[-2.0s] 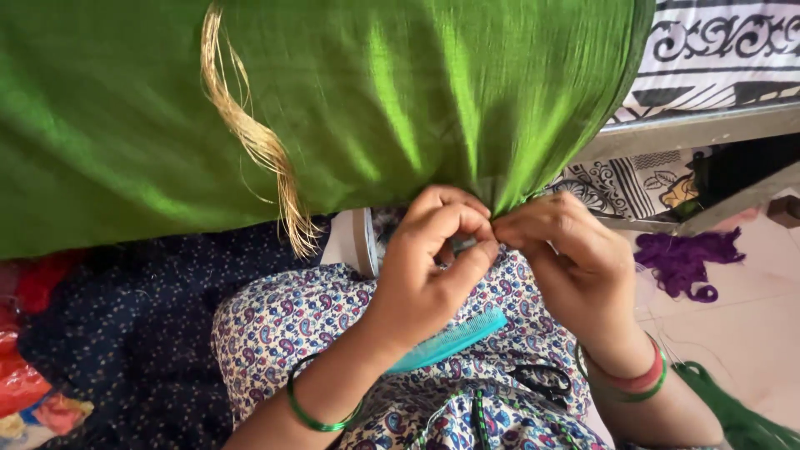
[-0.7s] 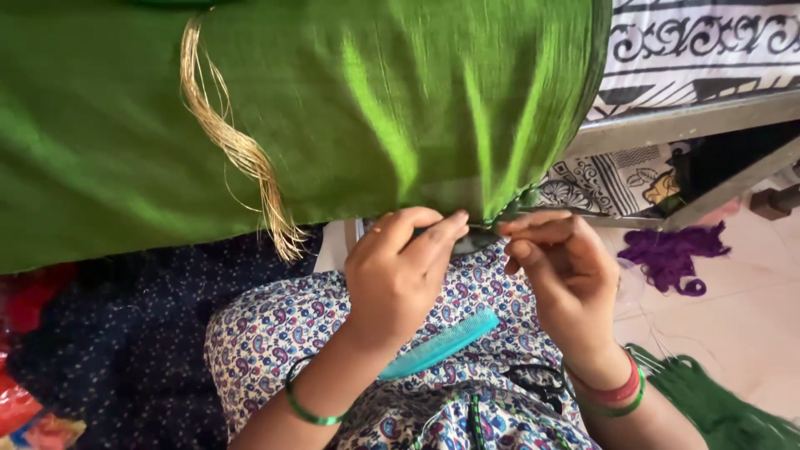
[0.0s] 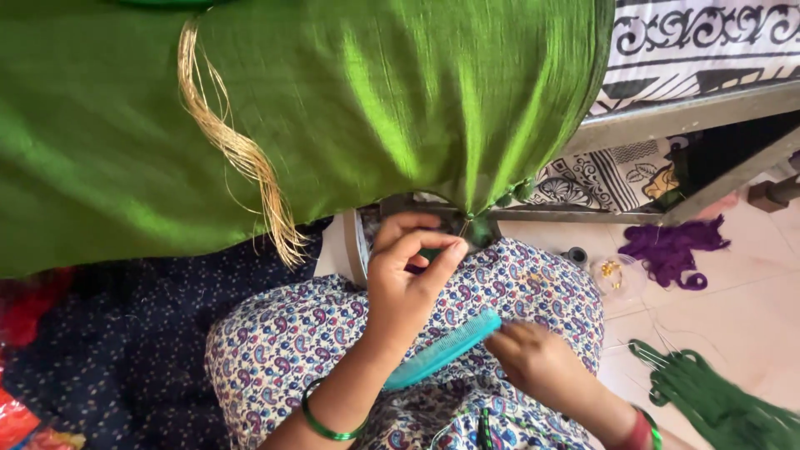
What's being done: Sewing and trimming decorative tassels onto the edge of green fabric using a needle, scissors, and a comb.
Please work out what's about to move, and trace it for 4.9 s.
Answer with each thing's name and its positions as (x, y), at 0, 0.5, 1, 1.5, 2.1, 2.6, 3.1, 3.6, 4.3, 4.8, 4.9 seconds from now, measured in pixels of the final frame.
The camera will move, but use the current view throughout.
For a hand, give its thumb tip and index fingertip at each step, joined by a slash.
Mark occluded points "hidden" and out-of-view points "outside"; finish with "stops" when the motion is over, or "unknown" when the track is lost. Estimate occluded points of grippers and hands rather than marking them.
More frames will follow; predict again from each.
black-handled scissors: (548, 395) (569, 409) (591, 351) (564, 299) (590, 292) (617, 247) (544, 217) (544, 235) (520, 385) stops
small green thread bundle: (470, 238) (465, 225) (460, 212) (449, 241) (442, 240) (459, 235) (457, 237) (453, 247) (429, 244) (438, 264) (441, 263)
left hand: (463, 248)/(458, 241) (449, 212)/(445, 214) (460, 220)/(459, 219) (430, 211)/(426, 214) (446, 195)/(438, 177) (461, 211)/(470, 209) (456, 215)/(466, 213) (451, 226)/(461, 226) (399, 211)/(416, 209) (405, 239)/(418, 236) (411, 242)/(425, 239)
right hand: (503, 362)/(490, 343) (593, 426)/(589, 400) (623, 402)/(604, 370) (608, 355)/(595, 340) (622, 347)/(619, 325) (642, 323)/(660, 267) (576, 283)/(604, 227) (582, 294)/(599, 259) (493, 310)/(470, 286) (463, 244)/(457, 236) (465, 245)/(467, 229)

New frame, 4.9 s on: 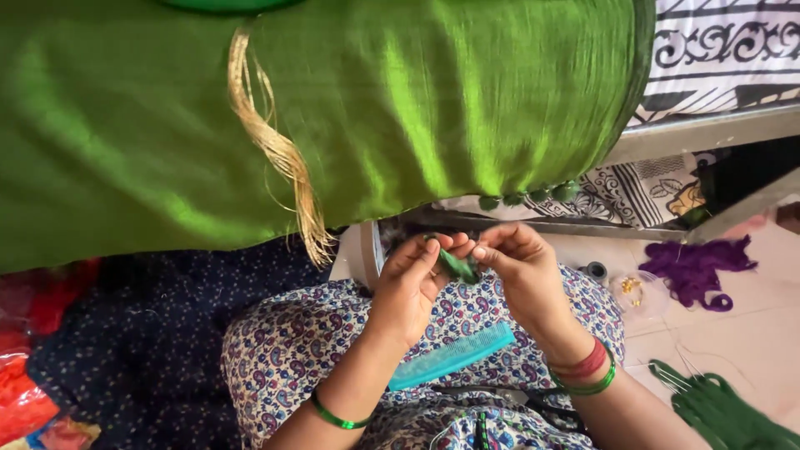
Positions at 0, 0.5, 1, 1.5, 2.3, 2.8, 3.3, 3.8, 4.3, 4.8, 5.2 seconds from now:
small green thread bundle: (458, 266) (466, 284) (570, 278) (502, 306) (492, 305) (481, 278) (452, 264) (468, 293) (526, 244) (495, 258) (497, 252)
sewing needle: (475, 244) hidden hidden hidden hidden hidden hidden (496, 233) (529, 223) stops
green silk fabric: (338, 122) (338, 122) (338, 122) (338, 122) (342, 128) (347, 132) (334, 140) (332, 135) (325, 137) (319, 139) (308, 141)
left hand: (428, 245)/(442, 242) (488, 299)/(474, 245) (477, 290)/(465, 274) (494, 297)/(508, 279) (475, 220)/(478, 222) (488, 245)/(493, 233) (497, 255)/(500, 233) (477, 237)/(502, 264) (498, 249)/(506, 239) (488, 224)/(505, 247) (486, 233)/(500, 264)
right hand: (483, 249)/(484, 234) (470, 277)/(473, 267) (624, 268)/(618, 255) (519, 310)/(516, 299) (508, 298)/(508, 291) (510, 243)/(504, 253) (519, 243)/(519, 248) (492, 255)/(490, 243) (553, 229)/(571, 223) (514, 232)/(534, 238) (546, 210)/(551, 216)

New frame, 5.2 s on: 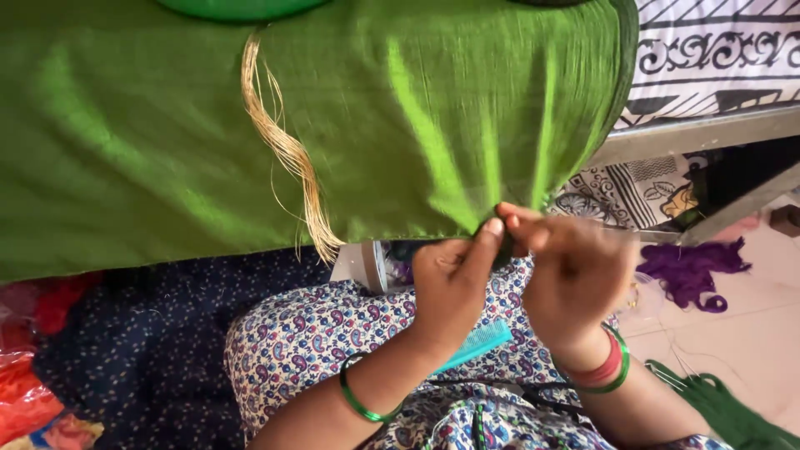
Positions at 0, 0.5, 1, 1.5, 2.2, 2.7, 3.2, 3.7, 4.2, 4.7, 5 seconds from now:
small green thread bundle: (502, 247) (504, 245) (502, 231) (522, 225) (547, 217) (480, 239) (459, 243) (489, 244) (508, 253) (465, 231) (462, 234)
sewing needle: (531, 218) (530, 216) (567, 192) (563, 195) (598, 210) hidden hidden hidden hidden hidden hidden
green silk fabric: (331, 131) (334, 131) (333, 133) (335, 131) (338, 128) (334, 128) (345, 128) (338, 132) (354, 131) (327, 125) (345, 127)
left hand: (492, 229)/(505, 260) (490, 224)/(510, 243) (491, 209)/(516, 212) (493, 220)/(508, 213) (499, 227)/(509, 232) (481, 235)/(499, 245) (469, 233)/(471, 219) (482, 217)/(488, 214) (477, 241)/(493, 221) (462, 229)/(478, 234) (473, 227)/(468, 214)
right hand: (550, 206)/(556, 212) (561, 190)/(566, 193) (604, 171)/(629, 172) (601, 170)/(625, 174) (676, 204)/(693, 207) (517, 318)/(505, 290) (498, 229)/(482, 241) (502, 263)/(482, 275) (526, 278)/(505, 294) (493, 225)/(472, 221) (495, 222)/(483, 225)

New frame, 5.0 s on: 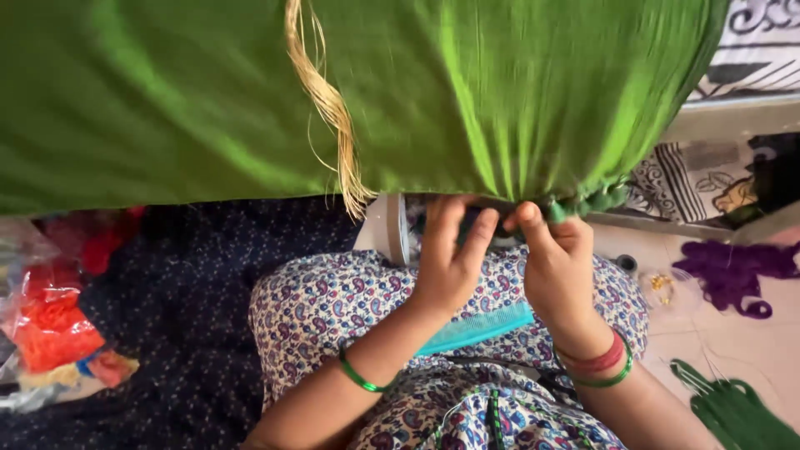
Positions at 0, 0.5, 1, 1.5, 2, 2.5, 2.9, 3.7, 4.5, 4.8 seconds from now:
turquoise comb: (472, 328) (463, 342) (644, 244) (613, 252) (625, 278) (622, 281) (613, 248) (661, 297) (438, 369) (438, 369)
small green thread bundle: (481, 219) (493, 241) (502, 219) (497, 229) (499, 237) (497, 228) (495, 230) (470, 250) (491, 234) (485, 231)
green silk fabric: (362, 100) (362, 118) (360, 102) (346, 92) (349, 92) (350, 94) (351, 100) (351, 101) (345, 101) (343, 101)
left hand: (494, 211)/(489, 197) (510, 204)/(514, 192) (516, 200)/(515, 215) (512, 201)/(516, 196) (510, 200)/(512, 201) (509, 198)/(513, 195) (508, 201)/(515, 193) (498, 215)/(502, 191) (496, 236)/(495, 223) (504, 213)/(503, 225)
right hand: (517, 207)/(503, 210) (474, 351)/(455, 327) (584, 254)/(561, 236) (579, 244)/(545, 230) (578, 273)/(542, 270) (568, 277)/(541, 277) (584, 253)/(541, 233) (660, 290)/(665, 280) (506, 203)/(493, 205) (506, 230)/(501, 224)

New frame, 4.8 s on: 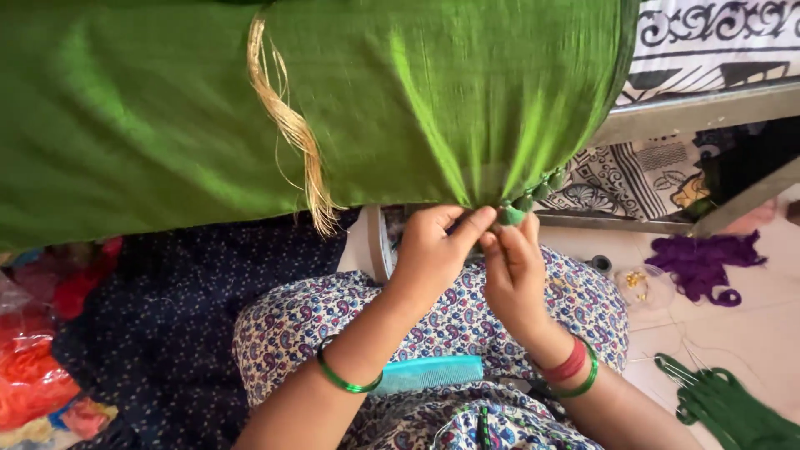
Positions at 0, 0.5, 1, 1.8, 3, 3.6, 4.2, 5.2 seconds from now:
small green thread bundle: (470, 233) (473, 234) (472, 242) (501, 240) hidden (498, 216) (510, 228) (499, 217)
green silk fabric: (328, 110) (346, 102) (336, 109) stops
single gold thread: hidden hidden hidden (534, 187) hidden (515, 244) (510, 238) (528, 257)
left hand: (487, 214)/(488, 226) (490, 218)/(486, 208) (486, 226)/(482, 213) (526, 208)/(525, 201) (495, 205)/(495, 189) (486, 200)/(500, 199) (500, 208)/(516, 212) (487, 199)/(504, 200)
right hand: (490, 231)/(486, 226) (500, 215)/(485, 229) (496, 208)/(483, 217) (541, 157)/(537, 145) (416, 217)/(386, 203) (563, 257)/(559, 252) (526, 262)/(521, 250) (560, 283)/(577, 263)

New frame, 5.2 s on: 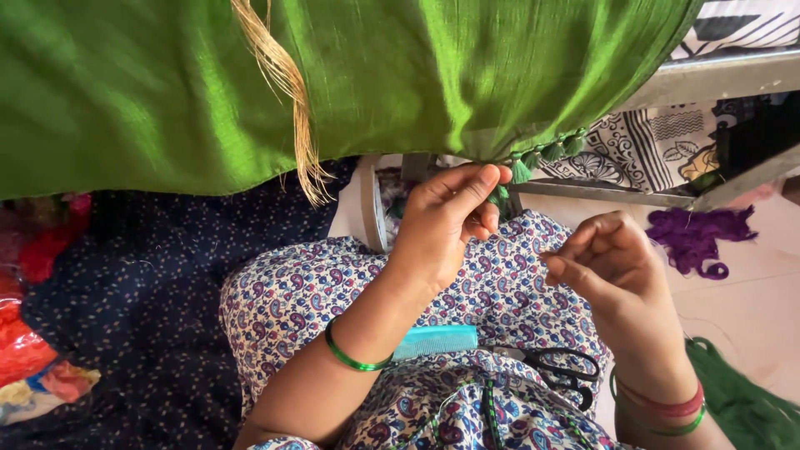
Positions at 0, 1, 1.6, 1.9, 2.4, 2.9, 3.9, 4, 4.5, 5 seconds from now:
small green thread bundle: (499, 195) (492, 227) (465, 200) (478, 207) (475, 214) (468, 222) (478, 207) (482, 213) (449, 222) (487, 205)
single gold thread: (528, 238) (508, 201) (459, 177) (479, 180) (484, 209) (482, 207) (477, 203) (478, 197) (482, 193) (487, 188)
left hand: (487, 176)/(505, 177) (499, 212)/(494, 212) (454, 190)/(453, 175) (470, 199)/(469, 192) (466, 207)/(464, 197) (453, 204)/(460, 189) (465, 213)/(466, 198) (463, 213)/(465, 198) (462, 207)/(453, 202) (477, 203)/(473, 192)
right hand: (558, 263)/(577, 244) (533, 192)/(522, 182) (458, 156)/(449, 154) (468, 167)/(464, 155) (537, 224)/(505, 211) (467, 179)/(458, 168) (486, 219)/(492, 191) (497, 207)/(497, 189) (491, 199)/(453, 190) (500, 176)/(498, 162)

